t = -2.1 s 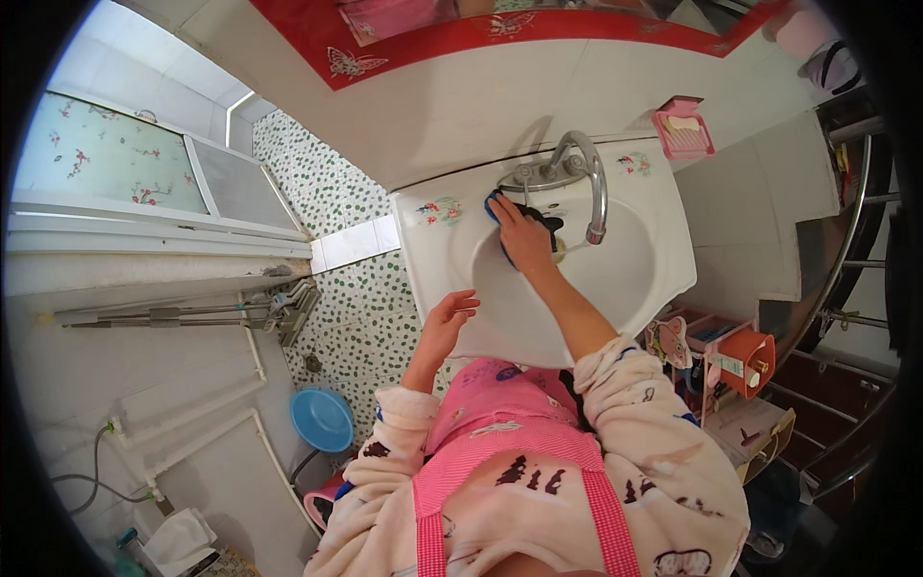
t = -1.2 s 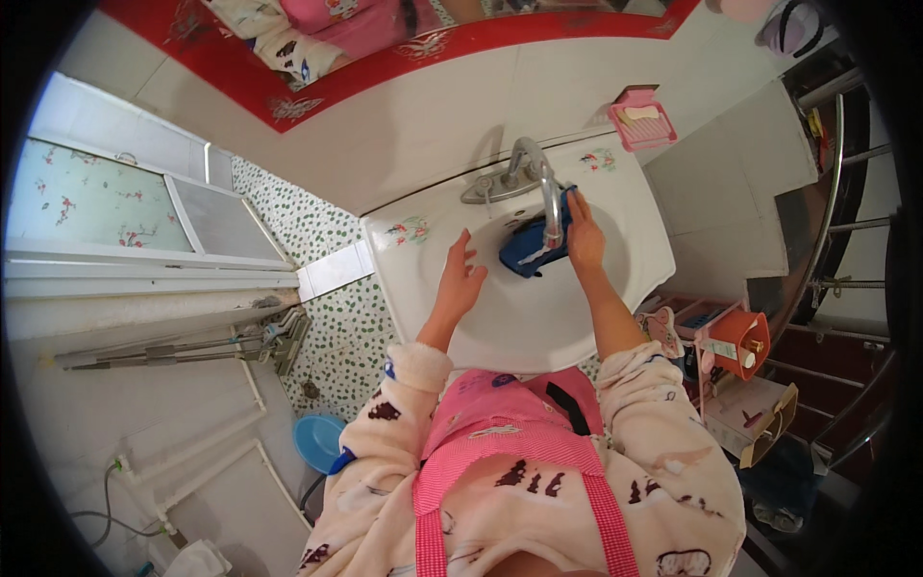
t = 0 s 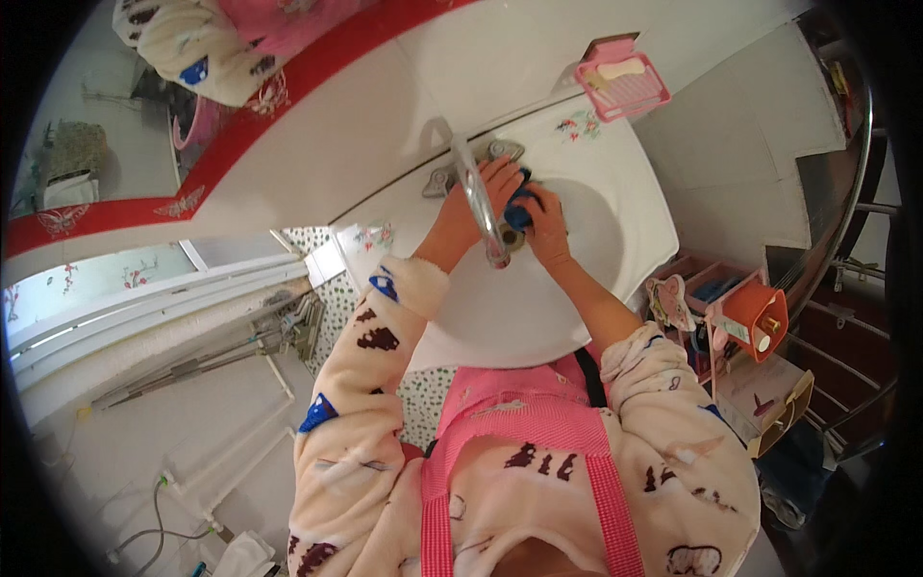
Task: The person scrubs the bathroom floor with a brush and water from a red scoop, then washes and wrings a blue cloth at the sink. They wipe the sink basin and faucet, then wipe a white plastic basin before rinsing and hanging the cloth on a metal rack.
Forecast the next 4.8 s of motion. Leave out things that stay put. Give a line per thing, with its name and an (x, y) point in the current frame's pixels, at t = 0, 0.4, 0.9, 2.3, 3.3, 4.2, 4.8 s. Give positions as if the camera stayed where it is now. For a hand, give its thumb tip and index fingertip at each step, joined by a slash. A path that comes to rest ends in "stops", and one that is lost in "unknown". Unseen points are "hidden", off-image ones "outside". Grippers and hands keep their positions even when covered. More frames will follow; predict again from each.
blue and black cloth: (519, 205) (486, 278) (495, 250) (530, 268) (570, 286) (545, 242) (365, 336)
left hand: (501, 199)/(518, 173) (450, 277)/(467, 249) (478, 254)/(515, 269) (543, 279)/(546, 268) (548, 296)/(585, 291) (539, 273)/(528, 255) (367, 379)/(367, 366)
right hand: (528, 217)/(517, 196) (475, 341)/(472, 324) (499, 280)/(506, 268) (519, 224)/(525, 223) (580, 230)/(556, 199) (550, 211)/(544, 229) (362, 273)/(371, 265)

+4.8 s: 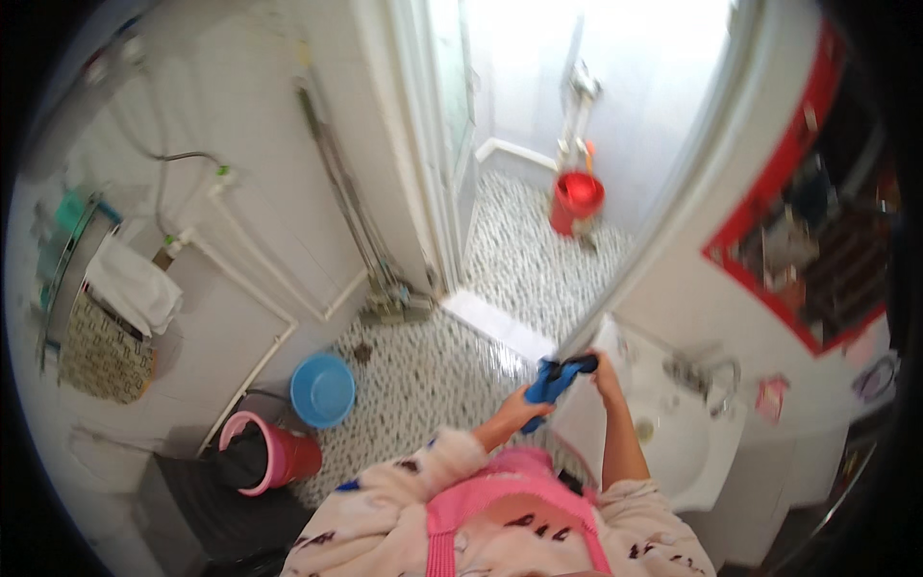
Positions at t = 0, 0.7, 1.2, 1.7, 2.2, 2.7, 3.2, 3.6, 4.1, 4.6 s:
blue and black cloth: (552, 382) (313, 352) (311, 377) (280, 402) (277, 470) (292, 517) outside outside outside outside
left hand: (553, 403)/(547, 397) (301, 343)/(314, 343) (295, 376)/(307, 370) (295, 395)/(285, 394) (291, 470)/(274, 472) (308, 544)/(288, 545) outside outside outside outside
right hand: (592, 355)/(586, 357) outside outside (223, 218)/(204, 225) (288, 454)/(278, 447) (262, 480)/(265, 481) (270, 562)/(287, 572) outside outside outside

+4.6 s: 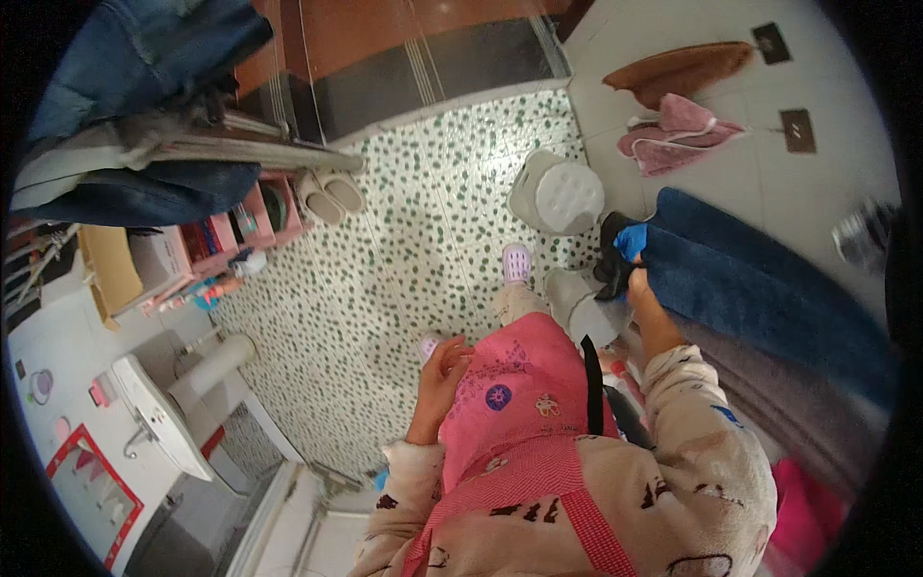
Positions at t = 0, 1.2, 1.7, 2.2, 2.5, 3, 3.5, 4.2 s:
blue and black cloth: (622, 248) (572, 178) (493, 196) (442, 272) (438, 239) (447, 333) (451, 260) (447, 301)
white plastic stool with grey seat: (557, 195) (542, 188) (462, 213) (391, 329) (409, 351) (393, 314) (392, 307) (389, 335)
left hand: (467, 362)/(465, 338) (546, 220)/(550, 217) (450, 212)/(457, 218) (429, 346)/(431, 351) (403, 382)/(402, 382) (380, 381)/(379, 365) (379, 379)/(373, 363) (385, 382)/(392, 366)
right hand: (633, 247)/(622, 247) (573, 190)/(575, 170) (508, 193)/(500, 171) (456, 263)/(441, 242) (435, 220)/(420, 210) (468, 344)/(454, 352) (434, 256)/(414, 251) (446, 291)/(428, 290)

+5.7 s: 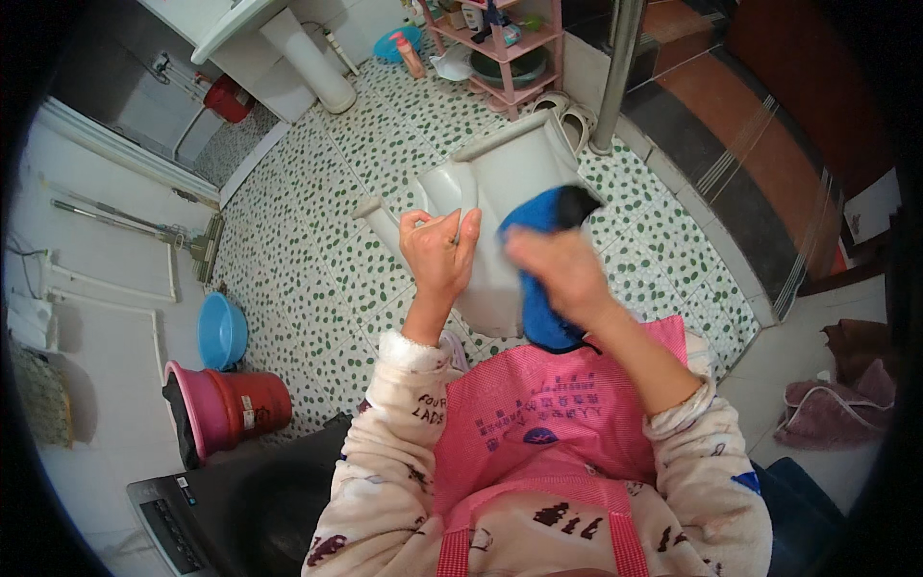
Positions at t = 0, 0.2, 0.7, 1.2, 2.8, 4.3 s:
blue and black cloth: (549, 260) (589, 248) (548, 263) (519, 293) (651, 269) (519, 260)
white plastic stool with grey seat: (487, 224) (503, 243) (482, 273) (479, 221) (532, 244) (476, 220)
left hand: (478, 212)/(461, 242) (486, 218)/(469, 248) (518, 243)/(497, 247) (454, 203)/(448, 232) (415, 200)/(439, 211) (447, 189)/(446, 211)
right hand: (538, 269)/(515, 251) (589, 199)/(575, 166) (541, 231)/(521, 206) (506, 329)/(488, 312) (647, 169)/(615, 172) (494, 311)/(475, 290)

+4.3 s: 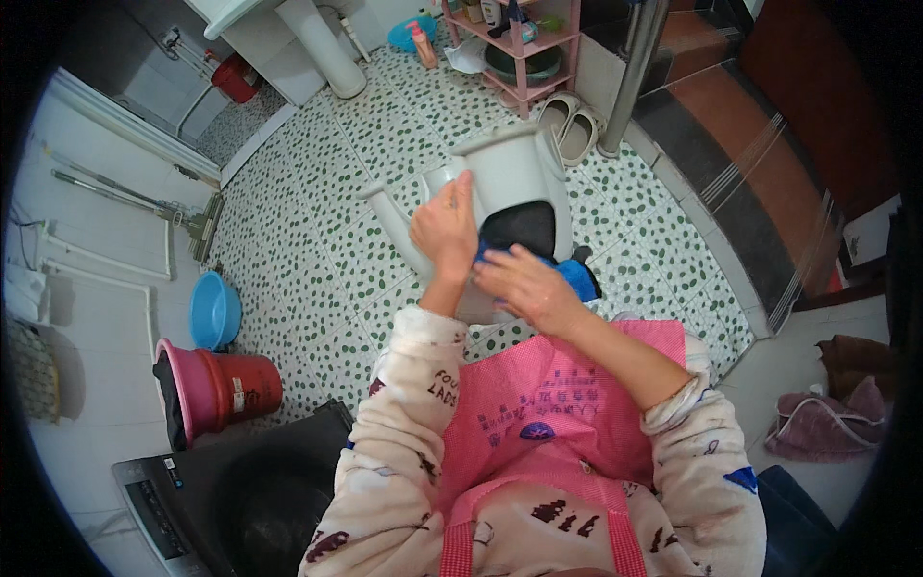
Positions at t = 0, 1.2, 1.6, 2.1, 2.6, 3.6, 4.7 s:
blue and black cloth: (531, 252) (624, 225) (621, 155) (524, 221) (667, 172) (648, 226) (662, 377)
white plastic stool with grey seat: (490, 209) (486, 189) (516, 194) (522, 171) (505, 125) (525, 205) (655, 293)
left hand: (464, 176)/(460, 198) (400, 175)/(426, 170) (420, 195)/(441, 195) (423, 205)/(452, 192) (471, 184)/(494, 177) (422, 160)/(446, 162) (425, 163)/(430, 165)
right hand: (502, 302)/(486, 279) (665, 169)/(655, 165) (651, 151)/(641, 142) (513, 255)/(498, 235) (682, 167)/(684, 152) (638, 184)/(623, 183) (692, 356)/(676, 353)

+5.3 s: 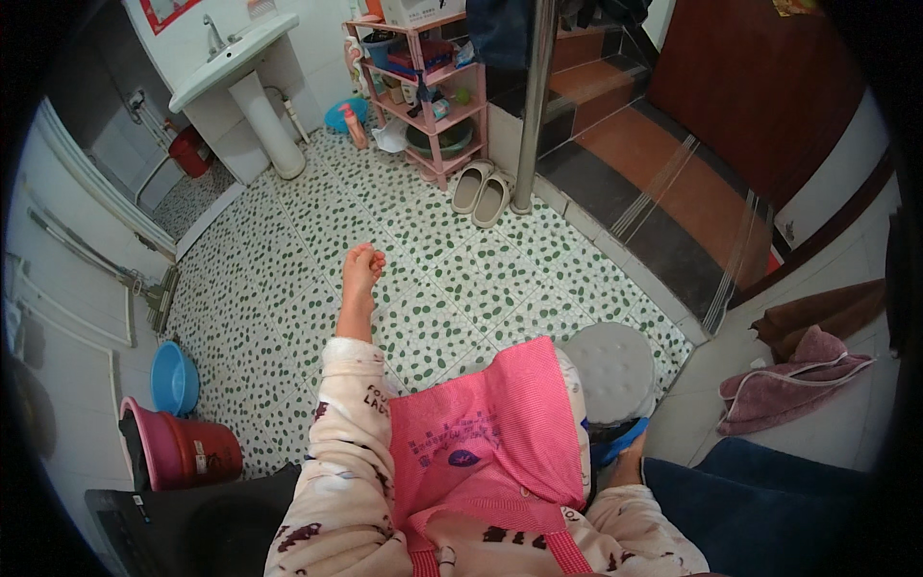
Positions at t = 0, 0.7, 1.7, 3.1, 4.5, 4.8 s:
blue and black cloth: (619, 440) (652, 359) (518, 197) (218, 28) (239, 57) (233, 66)
left hand: (369, 246)/(370, 246) (404, 260)/(406, 257) (395, 300)/(400, 303) (176, 57)/(199, 59) (223, 64)/(235, 64) (224, 73)/(231, 73)
right hand: (635, 415)/(621, 417) (686, 332)/(669, 328) (525, 197)/(517, 185) (224, 18)/(226, 25) (243, 43)/(238, 40) (233, 56)/(238, 61)

